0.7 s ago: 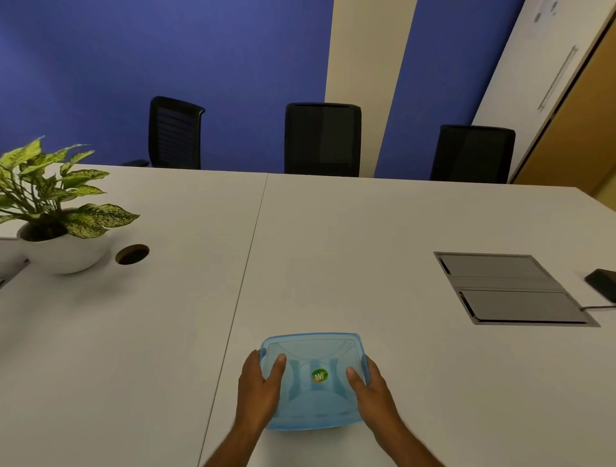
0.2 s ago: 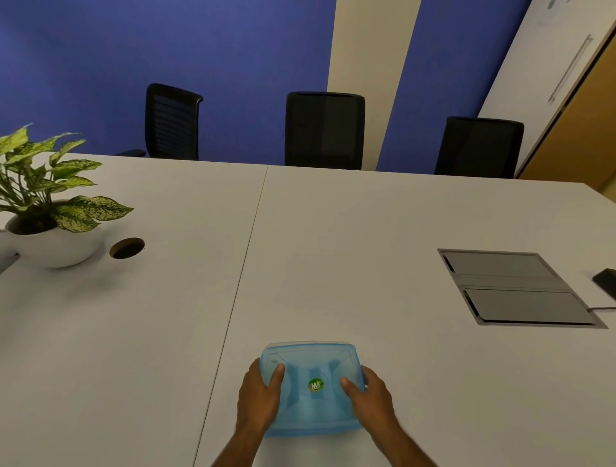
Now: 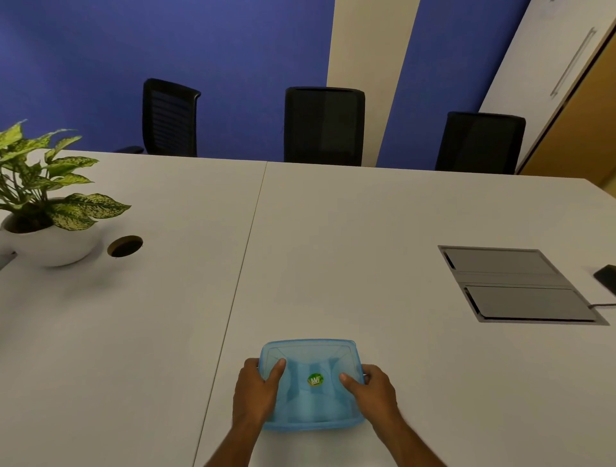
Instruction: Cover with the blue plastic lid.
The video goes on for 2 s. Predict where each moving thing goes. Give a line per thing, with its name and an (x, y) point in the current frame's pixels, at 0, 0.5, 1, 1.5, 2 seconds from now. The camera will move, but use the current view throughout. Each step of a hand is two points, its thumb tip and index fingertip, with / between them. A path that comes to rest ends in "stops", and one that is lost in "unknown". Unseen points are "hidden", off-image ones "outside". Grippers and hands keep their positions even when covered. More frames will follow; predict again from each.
left hand: (282, 360)/(267, 366) (286, 357)/(262, 357) (269, 340)/(265, 358) (267, 340)/(265, 357) (286, 416)/(275, 351)

